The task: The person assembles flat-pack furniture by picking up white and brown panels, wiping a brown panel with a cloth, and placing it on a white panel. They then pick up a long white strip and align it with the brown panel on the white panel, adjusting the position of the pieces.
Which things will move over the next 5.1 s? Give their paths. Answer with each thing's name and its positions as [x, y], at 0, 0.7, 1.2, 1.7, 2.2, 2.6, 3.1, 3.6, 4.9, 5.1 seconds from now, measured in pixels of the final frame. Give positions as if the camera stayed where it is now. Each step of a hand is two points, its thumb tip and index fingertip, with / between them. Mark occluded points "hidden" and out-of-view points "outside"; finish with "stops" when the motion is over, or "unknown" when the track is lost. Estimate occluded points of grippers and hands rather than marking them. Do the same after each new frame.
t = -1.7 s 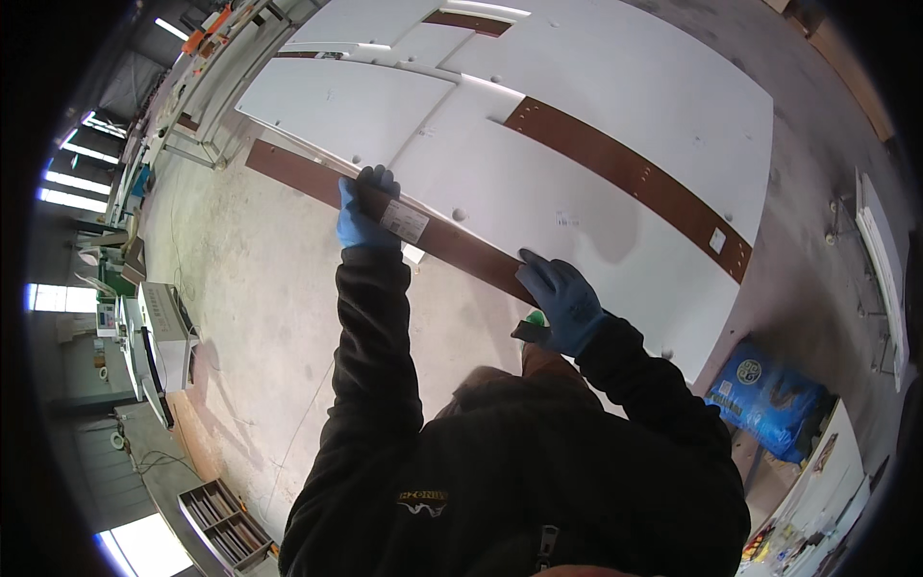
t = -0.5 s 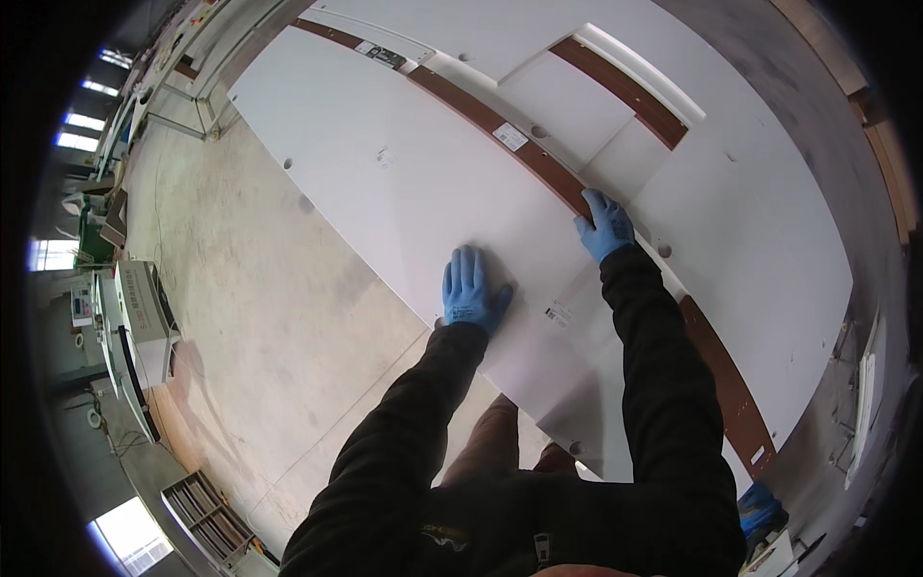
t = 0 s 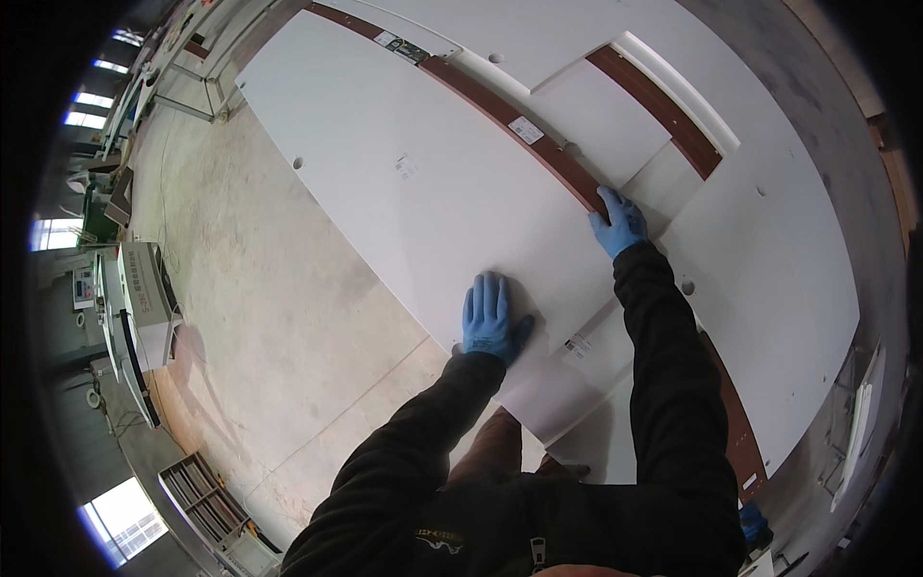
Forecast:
brown wooden strip with white label: [538, 141] [535, 139] [552, 156] [548, 154] [551, 156] [555, 161] [551, 158] [575, 168] [562, 167] [563, 166]
right hand: [593, 212]/[601, 187] [588, 205]/[597, 181] [580, 200]/[590, 182] [577, 197]/[588, 180] [575, 196]/[587, 180] [583, 207]/[594, 190] [573, 199]/[586, 184] [628, 252]/[646, 240] [639, 267]/[652, 251] [642, 267]/[653, 250]

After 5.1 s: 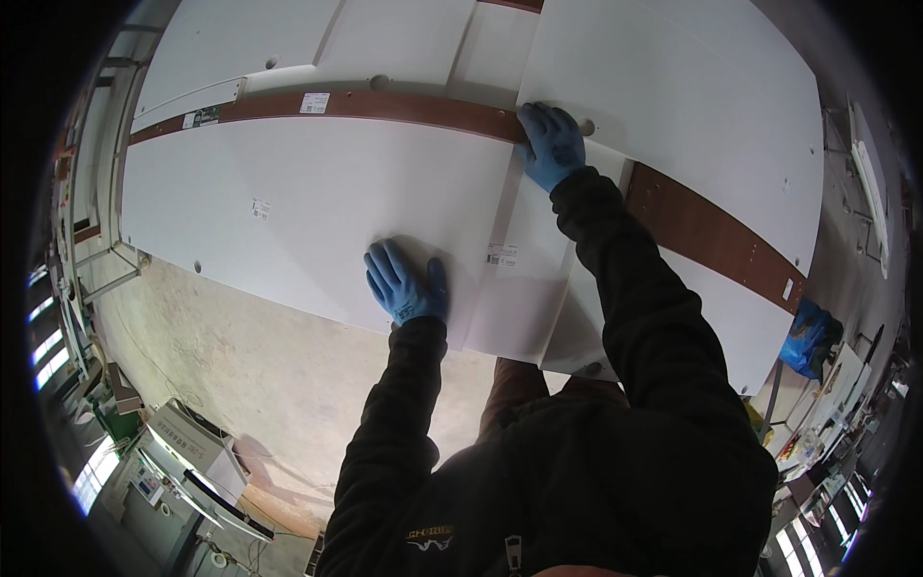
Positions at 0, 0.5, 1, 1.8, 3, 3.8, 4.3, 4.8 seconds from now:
brown wooden strip with white label: [375, 105] [374, 104] [371, 104] [372, 104] [371, 104] [372, 104] [355, 103] [468, 174]
right hand: [524, 139]/[522, 115] [524, 141]/[520, 117] [522, 145]/[517, 124] [519, 123]/[517, 133] [517, 121]/[514, 137] [516, 124]/[515, 136] [518, 111]/[513, 125] [637, 288]/[629, 291]

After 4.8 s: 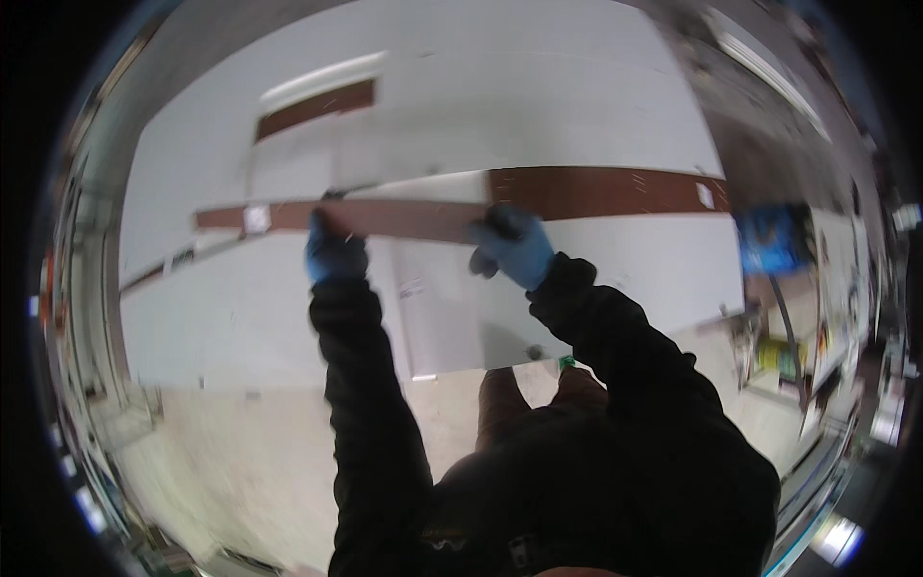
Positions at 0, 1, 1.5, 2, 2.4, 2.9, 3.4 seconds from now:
brown wooden strip with white label: [346, 218] [810, 397] [821, 411] [814, 431] [819, 433] [828, 408] [826, 406]
left hand: [348, 220]/[331, 201] [788, 437]/[788, 430] [806, 434]/[802, 430] [806, 416]/[799, 413] [796, 426]/[788, 423] [799, 421]/[796, 422] [805, 410]/[803, 411]
right hand: [472, 231]/[476, 240] [745, 464]/[760, 456] [769, 443]/[774, 447] [787, 441]/[783, 451] [801, 437]/[797, 445] [812, 413]/[810, 419] [816, 415]/[815, 413]

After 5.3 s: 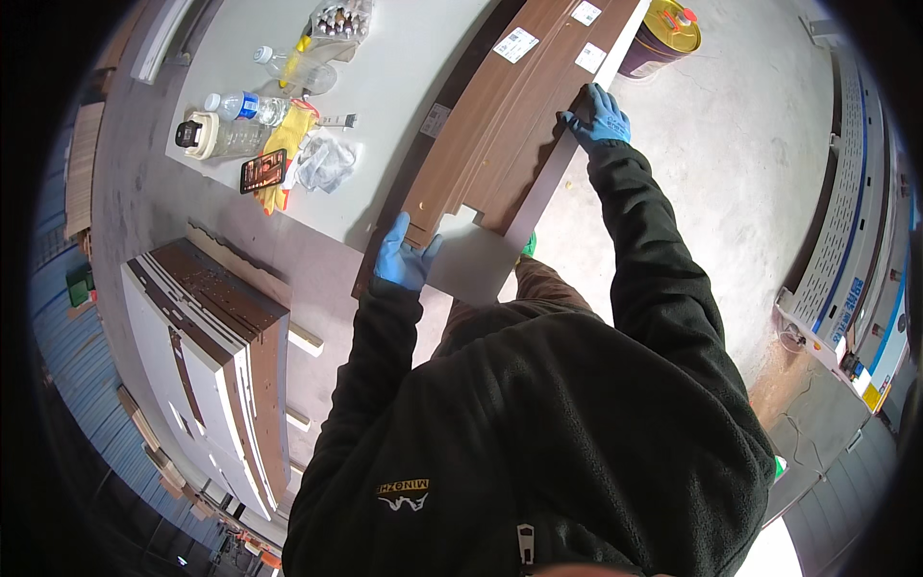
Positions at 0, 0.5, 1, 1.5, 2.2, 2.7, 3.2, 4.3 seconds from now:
stack of brown wooden strips: [483, 94] [483, 94] [483, 94] [483, 94] [483, 94] [497, 79] [505, 76] [562, 91]
long narrow brown wooden strip: [434, 120] [434, 120] [434, 120] [434, 120] [438, 115] [457, 84] stops
left hand: [399, 214]/[423, 210] [403, 215]/[425, 208] [405, 216]/[425, 209] [404, 216]/[426, 211] [418, 196]/[414, 193] [476, 129]/[461, 124] [482, 126]/[481, 131] [433, 136]/[443, 132]
right hand: [561, 114]/[589, 83] [565, 106]/[591, 80] [565, 102]/[590, 79] [566, 103]/[587, 82] [505, 115]/[540, 95] [481, 120]/[513, 114] [488, 117]/[507, 112] [541, 134]/[563, 122]

